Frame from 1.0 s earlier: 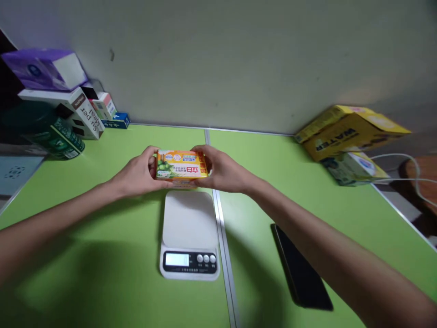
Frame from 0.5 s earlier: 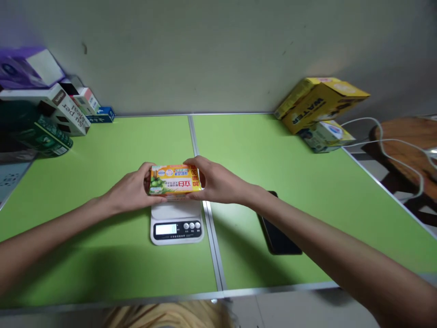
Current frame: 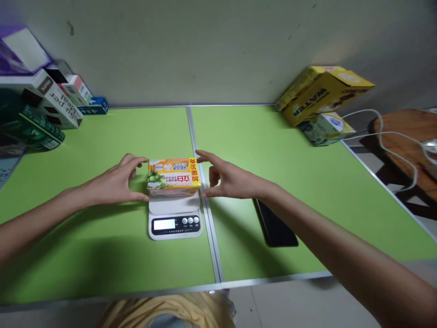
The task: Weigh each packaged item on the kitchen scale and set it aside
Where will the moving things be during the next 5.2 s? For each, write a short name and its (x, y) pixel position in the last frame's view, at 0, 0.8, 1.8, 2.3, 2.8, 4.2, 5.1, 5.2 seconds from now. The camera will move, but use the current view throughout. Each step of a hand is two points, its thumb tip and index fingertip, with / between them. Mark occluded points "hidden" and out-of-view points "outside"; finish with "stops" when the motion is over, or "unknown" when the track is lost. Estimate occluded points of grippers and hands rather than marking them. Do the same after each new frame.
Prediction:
orange and yellow soap pack: (174, 176) (361, 167) (373, 150) (370, 151) (361, 149) stops
dark green round tub: (27, 123) (27, 123) (27, 123) (27, 123) (27, 123) (49, 125) (169, 171) (165, 171)
left hand: (151, 196)/(149, 162) (318, 170)/(313, 146) (334, 160)/(333, 138) (333, 164)/(329, 141) (259, 163)/(269, 148) (69, 152)/(48, 136) (160, 196)/(151, 164) (159, 198)/(143, 158)
right hand: (201, 195)/(193, 151) (373, 177)/(403, 175) (368, 151)/(393, 148) (361, 152)/(388, 151) (330, 172)/(331, 173) (40, 143)/(57, 116) (172, 202)/(170, 144) (180, 203)/(177, 143)

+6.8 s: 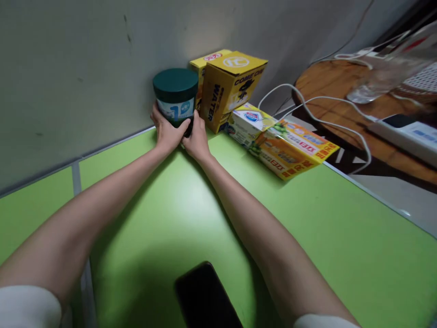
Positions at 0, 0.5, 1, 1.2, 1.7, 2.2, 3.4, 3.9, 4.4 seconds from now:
dark green round tub: (176, 100) (186, 102) (180, 116) stops
purple tissue pack: outside outside outside outside outside outside outside (108, 188) (212, 22)
left hand: (186, 127)/(157, 103) (184, 134)/(168, 117) (134, 197)/(140, 178) (59, 243)/(81, 216) outside unknown
right hand: (177, 135)/(190, 109) (186, 135)/(196, 116) (153, 190)/(159, 181) (69, 244)/(94, 221) outside unknown

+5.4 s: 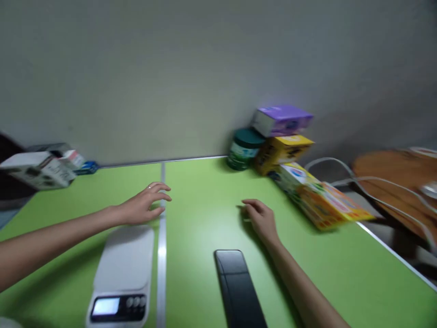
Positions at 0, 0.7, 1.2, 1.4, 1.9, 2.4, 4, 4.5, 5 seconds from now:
white Super Meal box: (40, 169) (36, 176) (49, 178) (61, 191) (126, 222) (108, 231) (273, 169) stops
black and silver toothpaste box: (49, 149) (49, 149) (49, 149) (49, 149) (49, 149) (49, 149) (49, 149) (49, 149) (52, 158)
left hand: (163, 209)/(171, 203) (56, 176)/(25, 162) (55, 181)/(35, 171) (56, 199)/(37, 183) (64, 263)/(61, 211) (84, 251)/(99, 216) (144, 227)/(156, 215) (90, 244)/(106, 230) (48, 172)/(39, 162)
right hand: (246, 206)/(242, 204) (81, 222)/(88, 221) (62, 226)/(66, 217) (52, 229)/(81, 192) (85, 249)/(108, 208) (122, 274)/(135, 213) (255, 205)/(266, 198) (110, 237)/(120, 227) (72, 184)/(83, 171)

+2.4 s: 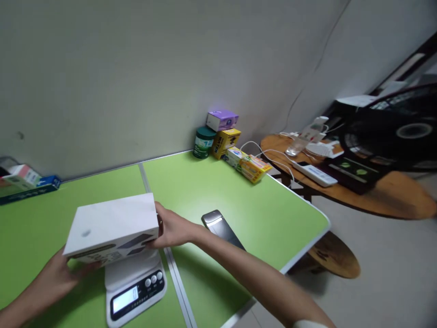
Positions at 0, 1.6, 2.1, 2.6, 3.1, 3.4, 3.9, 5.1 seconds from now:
white Super Meal box: (114, 230) (227, 152) stops
black and silver toothpaste box: (7, 165) (7, 165) (7, 165) outside (14, 174) (44, 186) (126, 237) (204, 206)
left hand: (96, 255)/(99, 219) (151, 213)/(158, 201) (96, 249)/(107, 233) outside outside (15, 218)/outside (88, 291)/(77, 257) unknown
right hand: (150, 249)/(144, 200) (224, 176)/(228, 171) (121, 232)/(123, 225) (39, 202)/(48, 186) (28, 186)/(29, 176) (45, 172)/(62, 174) (138, 223)/(148, 224) (229, 229)/(230, 213)

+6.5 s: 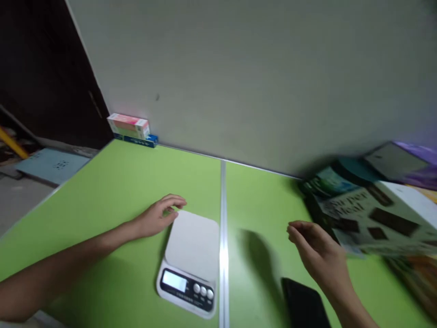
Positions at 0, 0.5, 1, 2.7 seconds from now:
pink toothpaste box: (128, 122) (128, 122) (133, 123) (247, 237)
left hand: (179, 213)/(188, 205) (132, 158)/(132, 146) (123, 130)/(119, 119) unknown
right hand: (287, 227)/(289, 228) (154, 170)/(155, 164) (147, 136)/(149, 131) (256, 282)/(261, 247)

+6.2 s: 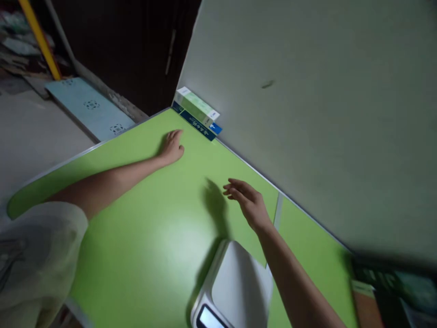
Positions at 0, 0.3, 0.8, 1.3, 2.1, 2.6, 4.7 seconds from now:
light green toothpaste box: (197, 106) (197, 106) (197, 113) (240, 188) (281, 302) outside outside
left hand: (179, 148)/(184, 133) (180, 116)/(175, 97) (178, 113)/(179, 103) (202, 176)/(203, 170) unknown
right hand: (230, 188)/(229, 181) (203, 149)/(217, 137) (203, 138)/(211, 130) (272, 198)/(268, 193) outside/(305, 294) outside outside

